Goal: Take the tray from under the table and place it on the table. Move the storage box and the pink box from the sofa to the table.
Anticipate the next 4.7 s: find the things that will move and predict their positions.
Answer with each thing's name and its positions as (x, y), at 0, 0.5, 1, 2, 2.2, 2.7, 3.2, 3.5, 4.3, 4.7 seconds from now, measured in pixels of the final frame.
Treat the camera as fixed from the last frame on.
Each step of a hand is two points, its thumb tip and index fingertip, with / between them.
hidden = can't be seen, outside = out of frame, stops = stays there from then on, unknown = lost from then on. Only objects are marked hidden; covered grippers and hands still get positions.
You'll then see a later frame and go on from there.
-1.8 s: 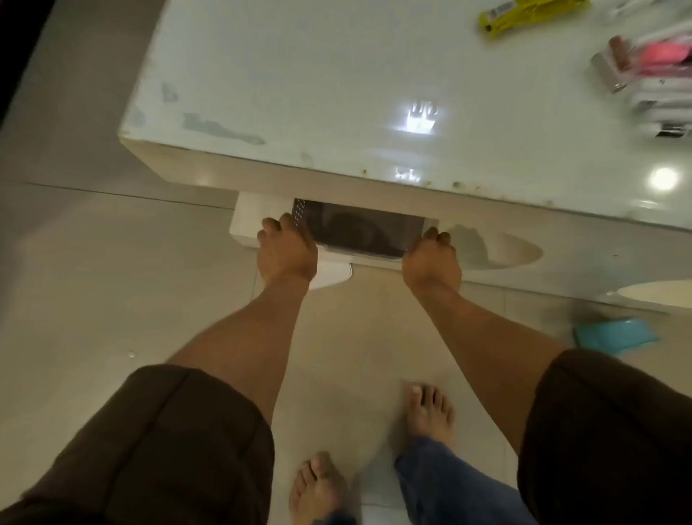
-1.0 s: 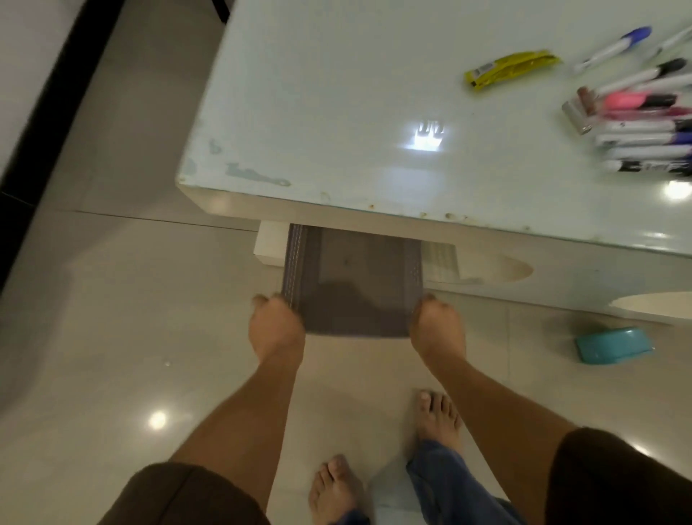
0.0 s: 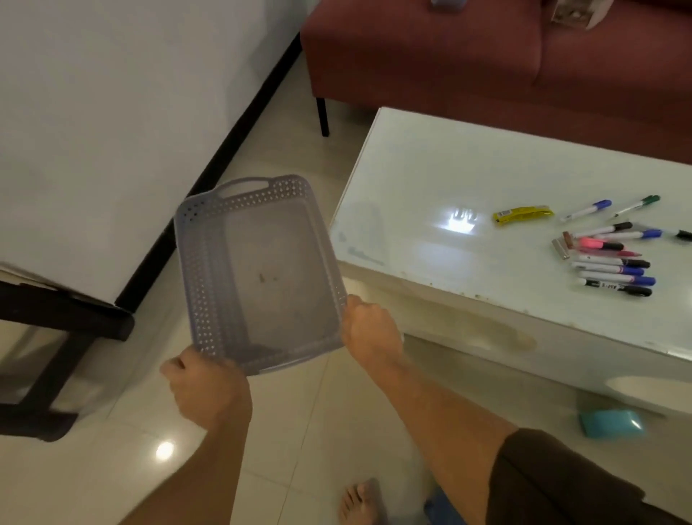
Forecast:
gray perforated plastic tray: (263, 274) (418, 171) (437, 209) (436, 217) stops
left hand: (218, 369)/(202, 362) (348, 210)/(344, 207) (381, 232)/(377, 229) (436, 167)/(429, 163) (480, 69)/(472, 82) outside outside outside outside outside
right hand: (352, 316)/(352, 310) (504, 221)/(498, 231) (508, 248)/(505, 256) (528, 198)/(523, 212) (547, 127)/(546, 142) outside outside outside outside outside/(472, 7)

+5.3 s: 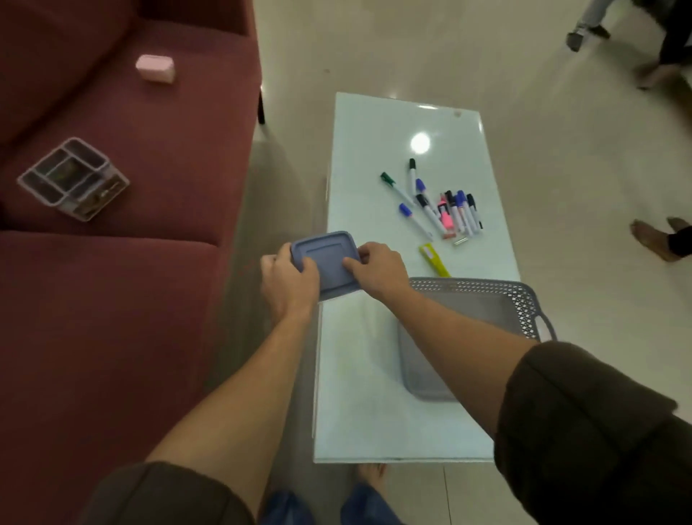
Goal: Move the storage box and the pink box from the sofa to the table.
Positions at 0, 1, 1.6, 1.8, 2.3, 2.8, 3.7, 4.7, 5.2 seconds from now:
blue square lidded box: (325, 265) (388, 242) (391, 239) stops
mauve compartment storage box: (73, 180) (73, 180) (73, 180) (68, 175) (174, 115) (362, 158) (386, 189) stops
small pink lidded box: (156, 68) (156, 68) (156, 68) (156, 68) (156, 68) (156, 68) (156, 68) (214, 64) (371, 112)
left hand: (308, 256)/(294, 244) (361, 209)/(353, 210) (41, 128)/(32, 128) (2, 172)/outside (137, 91)/(141, 96) (351, 128)/(358, 137) (272, 62)/(275, 63) (201, 39)/(201, 51) (370, 87)/(367, 101)
right hand: (350, 259)/(360, 266) (403, 229)/(412, 234) (133, 136)/(140, 145) (84, 139)/(98, 151) (201, 112)/(200, 124) (373, 171)/(372, 178) (334, 76)/(337, 83) (207, 54)/(217, 58) (359, 107)/(374, 119)

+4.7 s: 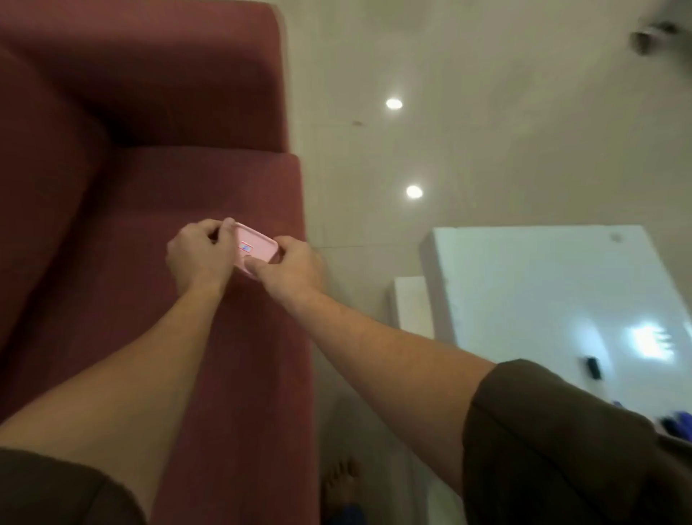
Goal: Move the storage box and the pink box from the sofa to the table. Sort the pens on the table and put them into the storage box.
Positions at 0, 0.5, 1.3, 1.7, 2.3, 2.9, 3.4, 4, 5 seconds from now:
small pink lidded box: (252, 249) (611, 377) outside outside outside stops
black-capped white marker: (597, 379) (597, 379) (597, 379) (597, 379) (597, 379) (606, 375) (614, 372) (660, 414) (672, 454)
pair of blue and black markers: (650, 463) (650, 463) (650, 463) (650, 463) (650, 463) (650, 463) (628, 427) (634, 437) outside
left hand: (228, 220)/(227, 229) (611, 342)/(584, 345) outside outside outside (659, 401)/(642, 380) (618, 387)/(602, 364) (664, 421)/(680, 408) outside
right hand: (248, 259)/(262, 253) (617, 414)/(633, 415) outside outside outside (683, 477)/(669, 464) (650, 446)/(647, 434) (661, 458)/(651, 445) outside

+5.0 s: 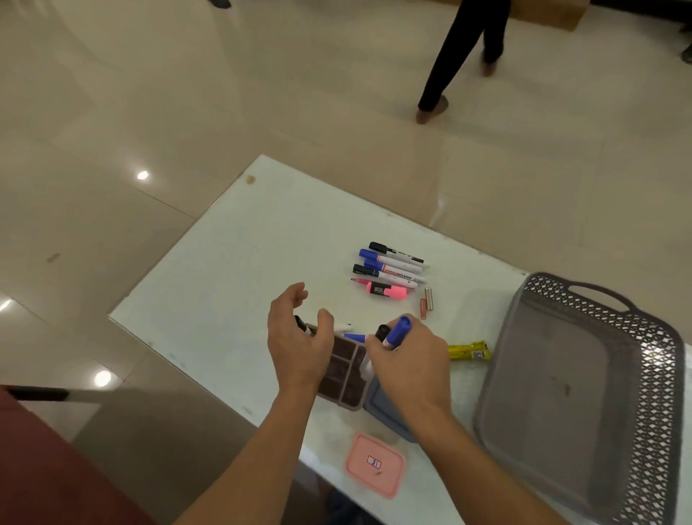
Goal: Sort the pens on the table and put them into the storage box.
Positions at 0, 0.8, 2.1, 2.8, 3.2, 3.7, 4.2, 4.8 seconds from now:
pair of blue and black markers: (386, 342) (361, 353) stops
pair of blue and black markers: (389, 273) (389, 273) (390, 272) (278, 323) (281, 323) (293, 337) hidden hidden
pair of blue and black markers: (395, 257) (395, 257) (413, 254) (342, 325) (332, 323) (341, 328) (396, 367) (381, 377)
left hand: (320, 311)/(304, 286) (362, 254)/(354, 253) (400, 250)/(416, 238) (274, 284)/(287, 306) (279, 303)/(288, 317) (295, 315)/(303, 326) (322, 302)/(345, 298) (325, 298)/(352, 286)
right hand: (377, 333)/(387, 340) (400, 256)/(398, 242) (400, 253)/(398, 258) (317, 327)/(321, 323) (304, 319)/(311, 319) (317, 321)/(323, 320) (372, 352)/(375, 354) (349, 352)/(369, 357)

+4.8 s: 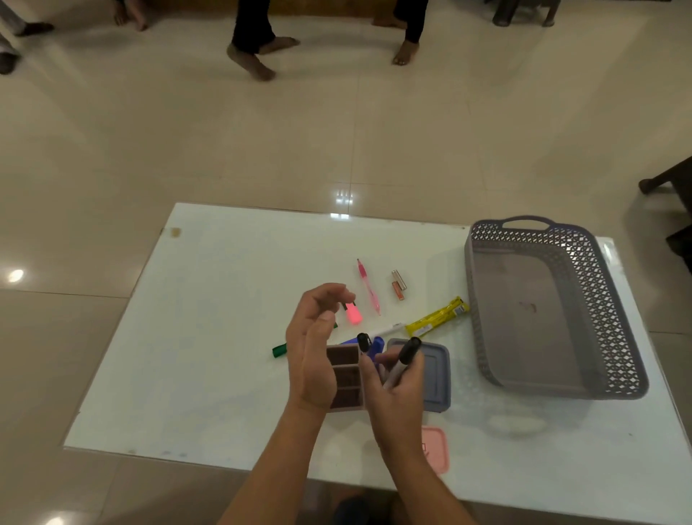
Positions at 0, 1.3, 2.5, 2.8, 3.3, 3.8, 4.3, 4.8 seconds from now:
pair of blue and black markers: (400, 365) hidden (376, 356) stops
green-capped white marker: (292, 346) (292, 346) (292, 280) (317, 394) (312, 386) (308, 379) stops
blue-capped white marker: (376, 336) (376, 336) (415, 289) (387, 369) (372, 382) (372, 372) stops
pink and black highlighter: (351, 310) (351, 310) (351, 310) (351, 310) (351, 310) (351, 310) (357, 313) (329, 306)
left hand: (328, 313)/(345, 292) (284, 243)/(301, 242) (299, 292)/(286, 289) (318, 390)/(297, 368) (311, 391)/(305, 368) (331, 278)/(339, 273) (354, 305)/(348, 307) (338, 293)/(319, 301)
right hand: (362, 356)/(381, 352) (355, 286)/(353, 288) (400, 308)/(405, 302) (376, 383)/(383, 375) (365, 392)/(373, 373) (427, 261)/(420, 259) (372, 293)/(378, 293) (391, 285)/(385, 287)

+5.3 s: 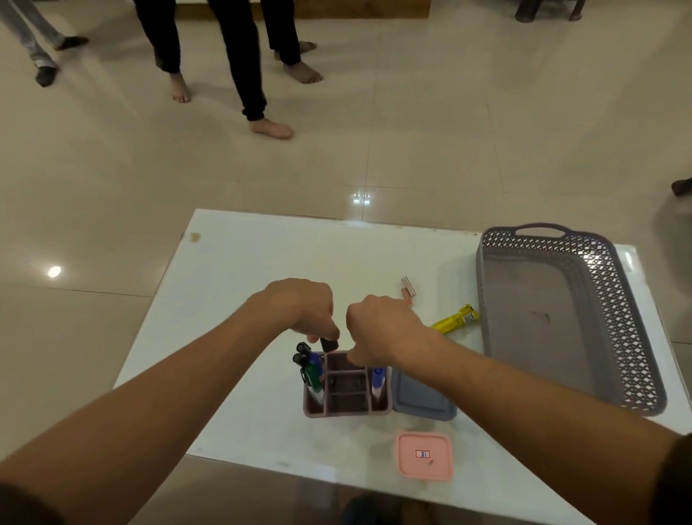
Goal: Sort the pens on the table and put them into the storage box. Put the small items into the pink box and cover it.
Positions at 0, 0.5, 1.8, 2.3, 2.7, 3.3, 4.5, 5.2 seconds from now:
small pink lidded box: (424, 456) (424, 456) (424, 456) (424, 456) (424, 456) (422, 450) (421, 292) (402, 224)
pink and black highlighter: (329, 340) hidden (356, 361) (356, 361) (356, 361) (356, 361) (356, 361) hidden
small metallic staple strips: (408, 290) (408, 290) (388, 268) (354, 369) (370, 324) (395, 297) hidden hidden
left hand: (336, 336)/(319, 339) (342, 355)/(339, 341) (384, 274)/(381, 269) (364, 375)/(364, 365) (369, 325)/(374, 318) (398, 270)/(408, 279) (352, 311)/(361, 305) (367, 206)/(412, 214)
right hand: (359, 341)/(366, 333) (442, 296)/(438, 294) (418, 306)/(412, 297) (389, 328)/(380, 323) (428, 444)/(427, 427) (436, 499)/(435, 456) (417, 309)/(432, 284) (402, 229)/(405, 212)

